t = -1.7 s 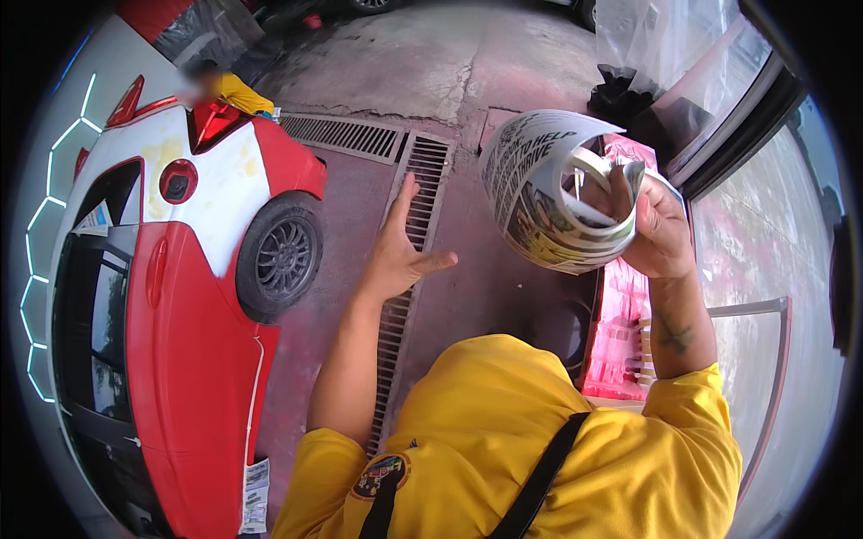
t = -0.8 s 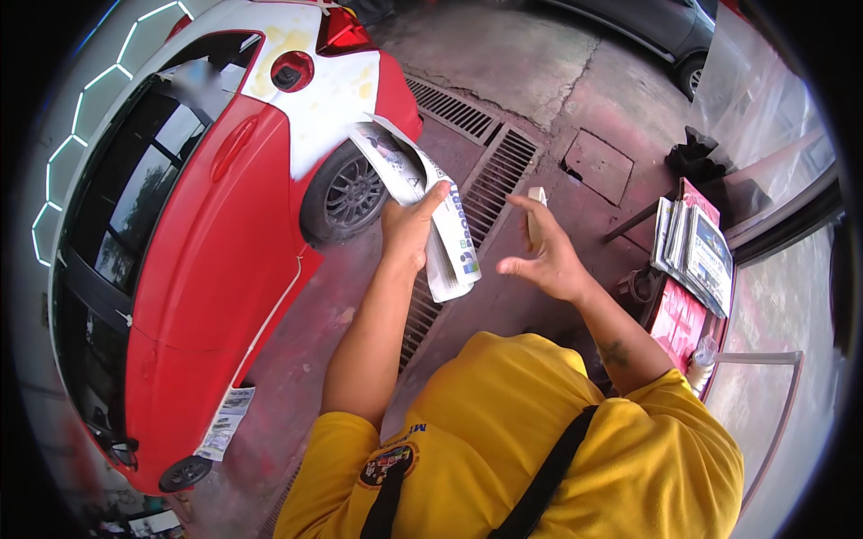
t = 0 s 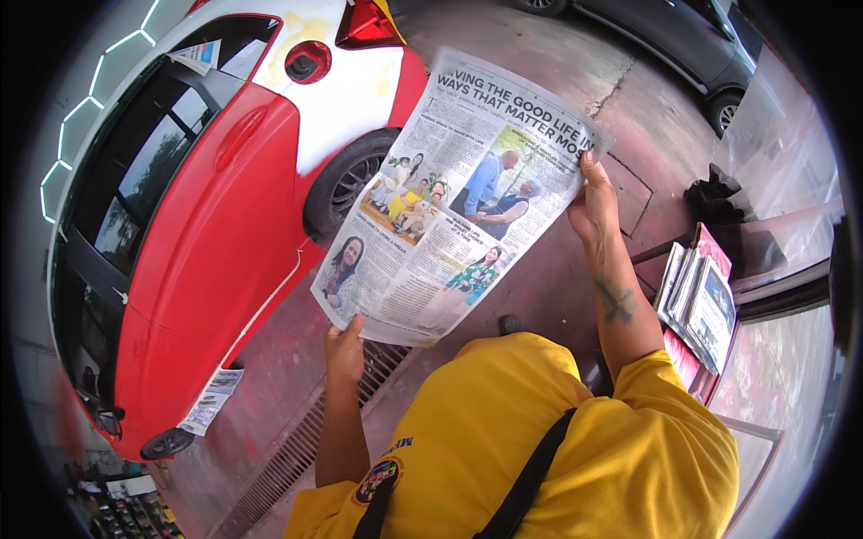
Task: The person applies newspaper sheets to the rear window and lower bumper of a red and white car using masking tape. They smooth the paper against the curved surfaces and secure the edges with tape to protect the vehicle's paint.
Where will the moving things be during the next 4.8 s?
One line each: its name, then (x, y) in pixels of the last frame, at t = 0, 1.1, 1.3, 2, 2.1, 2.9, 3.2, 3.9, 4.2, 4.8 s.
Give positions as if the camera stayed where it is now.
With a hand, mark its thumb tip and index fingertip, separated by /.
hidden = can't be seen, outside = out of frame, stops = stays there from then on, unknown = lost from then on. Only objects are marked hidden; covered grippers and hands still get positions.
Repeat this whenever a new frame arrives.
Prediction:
newspaper sheet: (456, 202) (386, 235) (359, 248) (308, 240) (355, 222) (326, 311) (321, 335) (363, 347) (421, 251) (379, 308)
roll of masking tape: hidden (411, 258) hidden hidden hidden (350, 75) (299, 135) (483, 112) (482, 2) hidden
left hand: (360, 315)/(356, 304) (372, 263)/(373, 255) (298, 277)/(292, 281) (174, 359)/(120, 402) (215, 258)/(143, 251) (292, 195)/(281, 191) (277, 247)/(266, 244) (320, 359)/(306, 356) (347, 368)/(349, 369) (289, 392)/(299, 394)
right hand: (587, 155)/(571, 152) (385, 282)/(379, 242) (400, 202)/(394, 195) (484, 87)/(479, 81) (501, 82)/(495, 76) (317, 187)/(309, 166) (295, 245)/(285, 219) (481, 149)/(493, 152) (496, 16)/(493, 37) (486, 80)/(482, 95)

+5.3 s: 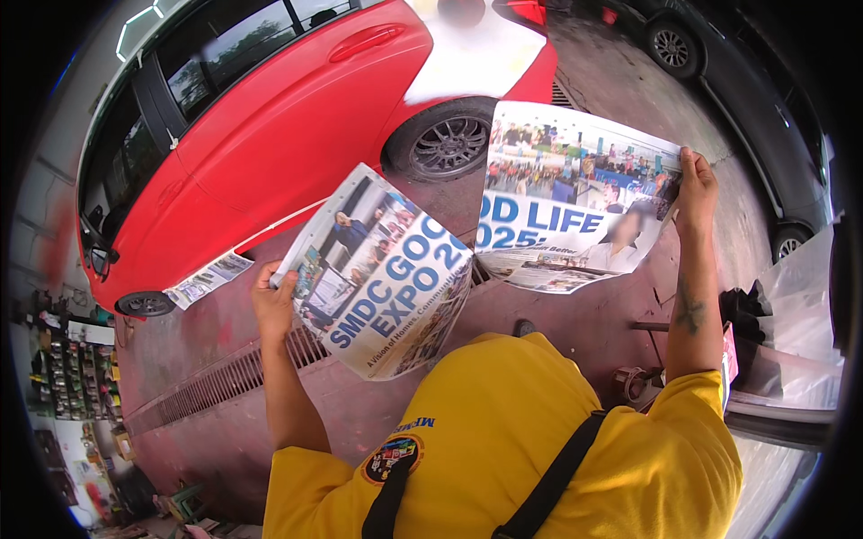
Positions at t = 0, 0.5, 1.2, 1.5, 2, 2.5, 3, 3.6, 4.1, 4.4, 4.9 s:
newspaper sheet: (378, 276) (331, 257) (359, 159) (381, 152) (402, 181) (406, 208) (458, 192) (362, 184) (338, 154) (326, 117) (320, 108)
torn newspaper half with woman's portrait: (573, 199) (639, 276) (646, 337) (644, 330) (628, 300) (598, 256) (598, 256) hidden hidden hidden hidden
roll of masking tape: hidden hidden hidden hidden (694, 406) (656, 304) (568, 169) (412, 102) (364, 76) (386, 93) (414, 70)
left hand: (292, 269)/(290, 268) (214, 216)/(217, 220) (344, 100)/(338, 103) (366, 101)/(360, 106) (384, 171)/(383, 170) (380, 219)/(376, 224) (447, 198)/(449, 192) (325, 178)/(317, 181) (329, 112)/(323, 109) (286, 77)/(286, 78) (265, 100)/(267, 101)
right hand: (687, 150)/(675, 155) (742, 322)/(736, 320) (671, 455)/(664, 459) (688, 442)/(682, 450) (681, 384)/(688, 387) (691, 295)/(700, 297) (535, 216)/(536, 172) (403, 136)/(404, 131) (341, 111)/(345, 107) (372, 115)/(373, 116) (404, 91)/(409, 90)

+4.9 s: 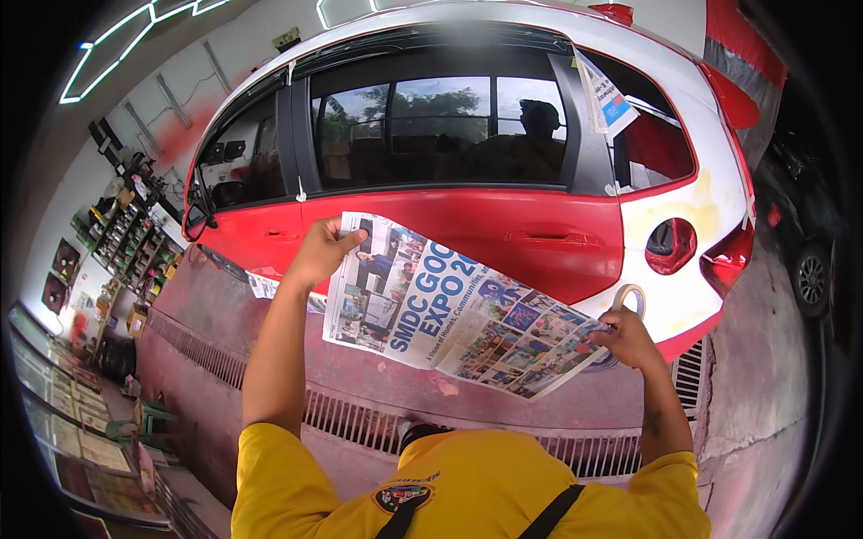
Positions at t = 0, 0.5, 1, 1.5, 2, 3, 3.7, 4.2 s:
newspaper sheet: (452, 310) (429, 197) (433, 189) (439, 188) (440, 189) (436, 187) (445, 188) (443, 183)
roll of masking tape: (627, 305) (630, 255) (629, 199) (622, 140) (613, 152) (616, 169) (614, 202) (525, 169)
left hand: (364, 234)/(369, 233) (330, 149)/(332, 156) (335, 153)/(337, 151) (332, 148)/(333, 146) (332, 160)/(338, 151) (325, 170)/(334, 151) (456, 195)/(452, 141) (455, 189)/(452, 142)
right hand: (593, 334)/(600, 334) (575, 187)/(580, 180) (594, 167)/(597, 155) (597, 173)/(593, 155) (596, 183)/(583, 166) (582, 209)/(586, 173) (560, 214)/(588, 173) (465, 173)/(485, 140)

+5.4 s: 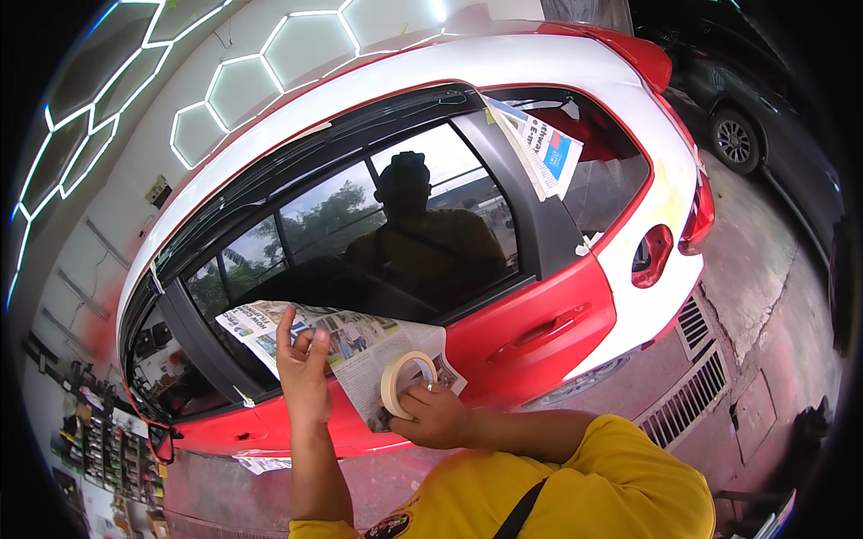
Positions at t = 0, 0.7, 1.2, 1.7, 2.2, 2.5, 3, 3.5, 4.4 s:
newspaper sheet: (353, 348) (463, 392) (485, 373) (476, 381) (441, 405) (434, 383) (348, 310) (346, 313) (339, 318)
roll of masking tape: (410, 384) (553, 321) (574, 343) (553, 350) (525, 350) (502, 265) (438, 189) (470, 189) (318, 228)
left hand: (321, 333)/(294, 309) (443, 391)/(492, 360) (471, 120)/(457, 85) (482, 149)/(476, 99) (465, 378)/(479, 327) (378, 362)/(370, 356) (302, 300)/(286, 285) (376, 284)/(346, 254) (316, 272)/(274, 248)
right hand: (403, 428)/(404, 423) (517, 404)/(527, 387) (545, 408)/(555, 394) (531, 413)/(541, 400) (495, 414)/(506, 402) (477, 340)/(488, 323) (408, 241)/(418, 230) (440, 220)/(454, 185) (330, 262)/(322, 249)

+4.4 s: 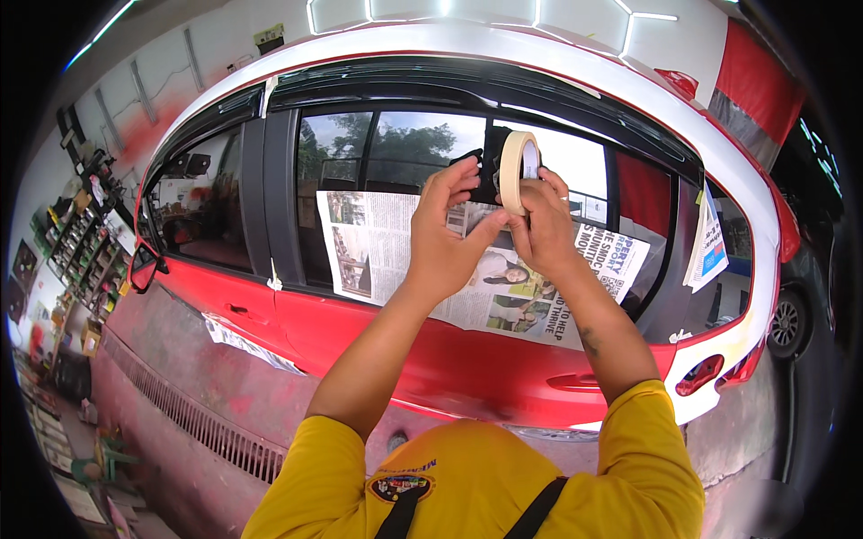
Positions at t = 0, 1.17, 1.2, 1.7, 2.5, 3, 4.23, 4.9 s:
roll of masking tape: (519, 172) (533, 168) (535, 167) (512, 170) (496, 180) (506, 176) stops
left hand: (500, 213)/(473, 159) (455, 327)/(438, 324) (440, 353)/(420, 351) (376, 364)/(354, 322) (443, 150)/(453, 137) (489, 204)/(463, 165) (489, 198)/(477, 166) (474, 188)/(469, 180)
right hand: (505, 211)/(511, 195) (507, 212)/(521, 182) (510, 210)/(524, 181) (509, 207)/(527, 178) (510, 205)/(518, 185) (503, 214)/(512, 189) (503, 213)/(504, 188) (498, 215)/(504, 188)

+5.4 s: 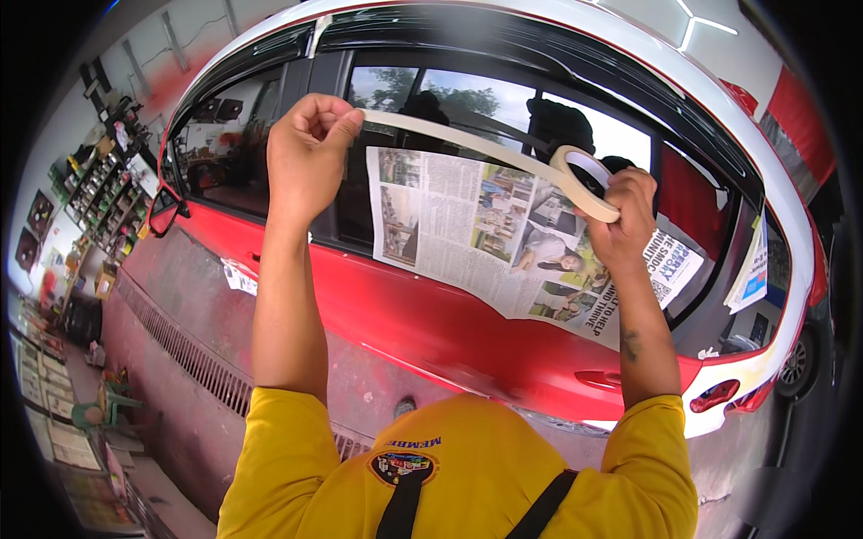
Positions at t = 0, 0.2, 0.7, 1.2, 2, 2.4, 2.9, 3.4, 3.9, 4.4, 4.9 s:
newspaper sheet: (519, 240) (508, 237) (507, 235) (502, 236) (501, 237) (516, 234) (517, 233) (514, 233) (548, 247) stops
roll of masking tape: (585, 183) (593, 184) (602, 177) (587, 184) (579, 193) (581, 200) (648, 236) (640, 222) (727, 313) (712, 269) (706, 261)
left hand: (358, 113)/(354, 116) (366, 140)/(361, 145) (384, 122)/(384, 127) (379, 128)/(377, 131) (362, 127)/(332, 121) (471, 181)/(381, 125) (459, 183)/(375, 125) (511, 206)/(452, 134) (548, 228)/(505, 144) (545, 225)/(521, 148) (660, 294)/(685, 242)
right hand: (568, 201)/(606, 204) (583, 195)/(612, 200) (594, 188)/(615, 182) (597, 194)/(606, 188) (592, 204)/(602, 200) (593, 218)/(602, 212) (641, 252)/(626, 219) (647, 243)/(625, 207) (722, 321)/(713, 294) (712, 289)/(702, 254) (706, 285)/(700, 252)

